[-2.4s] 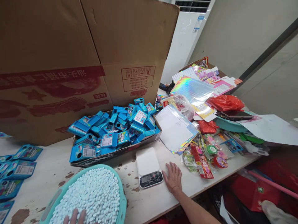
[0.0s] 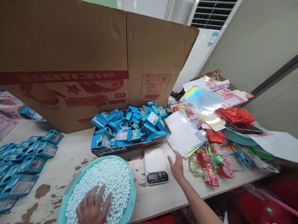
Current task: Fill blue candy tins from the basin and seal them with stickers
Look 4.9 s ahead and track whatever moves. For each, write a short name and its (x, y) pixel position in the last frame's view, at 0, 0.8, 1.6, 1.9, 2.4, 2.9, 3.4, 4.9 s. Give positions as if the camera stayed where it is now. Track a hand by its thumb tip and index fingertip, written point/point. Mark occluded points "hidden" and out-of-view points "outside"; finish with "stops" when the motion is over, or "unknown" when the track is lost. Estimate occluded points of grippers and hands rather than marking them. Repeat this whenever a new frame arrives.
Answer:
blue candy tin: (157, 134) (155, 135) (181, 174) (177, 171) (186, 168) (168, 177) (161, 190) (159, 195)
left hand: (107, 195)/(104, 186) (103, 195)/(105, 189) (104, 190)/(107, 188) (104, 187)/(105, 186) (104, 187)/(106, 187) (101, 187)/(105, 184) (100, 188)/(104, 185) (103, 188)/(105, 181)
right hand: (169, 156)/(173, 150) (155, 137)/(154, 131) (182, 173)/(183, 166) (177, 173)/(177, 163) (185, 167)/(187, 166) (170, 181)/(167, 173) (163, 194)/(159, 183) (163, 194)/(159, 187)

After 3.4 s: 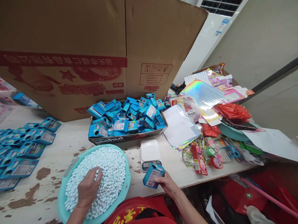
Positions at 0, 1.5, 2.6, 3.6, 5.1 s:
blue candy tin: (154, 175) (152, 180) (150, 179) (123, 168) (115, 171)
left hand: (96, 172)/(101, 170) (100, 172)/(101, 166) (100, 170)/(101, 169) (86, 159)/(88, 165) (97, 156)/(98, 157)
right hand: (155, 179)/(152, 170) (155, 179)/(152, 173) (153, 176)/(151, 171) (117, 175)/(120, 166) (108, 177)/(109, 168)

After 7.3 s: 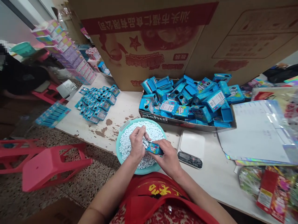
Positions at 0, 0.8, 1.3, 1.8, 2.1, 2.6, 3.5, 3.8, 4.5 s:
blue candy tin: (154, 148) (153, 144) (152, 145) (164, 146) (168, 147) (164, 146) (155, 143) stops
left hand: (145, 126)/(145, 135) (143, 124)/(143, 128) (142, 126)/(144, 129) (150, 135)/(149, 130) (154, 139)/(149, 137) (145, 132)/(145, 135) (142, 121)/(142, 128) (145, 121)/(144, 128) (147, 121)/(145, 127)
right hand: (151, 151)/(151, 143) (149, 147)/(150, 140) (150, 146)/(151, 140) (162, 151)/(164, 143) (165, 149)/(167, 143) (162, 149)/(164, 142) (152, 145)/(153, 138) (154, 145)/(155, 138) (154, 145)/(155, 138)

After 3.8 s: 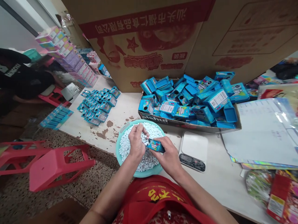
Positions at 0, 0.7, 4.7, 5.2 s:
blue candy tin: (155, 146) (155, 147) (205, 143) (205, 143)
left hand: (143, 123)/(143, 129) (144, 123)/(143, 129) (239, 215)/(233, 190) (233, 207)/(226, 186)

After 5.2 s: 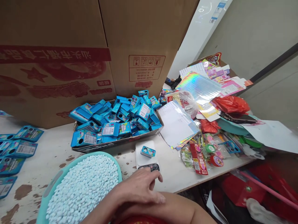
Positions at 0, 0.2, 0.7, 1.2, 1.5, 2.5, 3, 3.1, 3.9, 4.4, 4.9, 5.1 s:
blue candy tin: (148, 152) (148, 152) (148, 152) (148, 152) (148, 152) (148, 152) (148, 152) (148, 153) (101, 183) (132, 163) (149, 157) (148, 156)
left hand: (166, 205)/(164, 185) (162, 198)/(161, 185) (122, 175)/(122, 176) (113, 175)/(113, 175) (112, 177)/(111, 177) (115, 172)/(115, 172) (116, 169)/(116, 171) (117, 169)/(117, 170) (89, 170)/(94, 170) (84, 176)/(88, 177) (104, 156)/(106, 156) (109, 158)/(111, 158)

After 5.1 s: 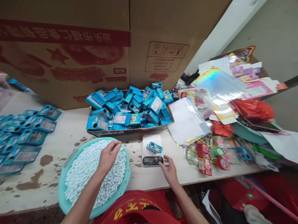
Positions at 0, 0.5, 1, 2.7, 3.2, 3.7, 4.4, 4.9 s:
blue candy tin: (155, 147) (155, 147) (155, 147) (155, 147) (155, 147) (139, 146) (42, 148) (33, 153)
left hand: (121, 143)/(122, 144) (130, 149)/(131, 149) (133, 153)/(134, 154) unknown
right hand: (160, 161)/(163, 156) (158, 172)/(159, 173) (154, 174)/(157, 172) (165, 149)/(161, 152) (165, 153)/(163, 151) (163, 149)/(165, 143) (106, 123)/(100, 113) (104, 127)/(98, 124)

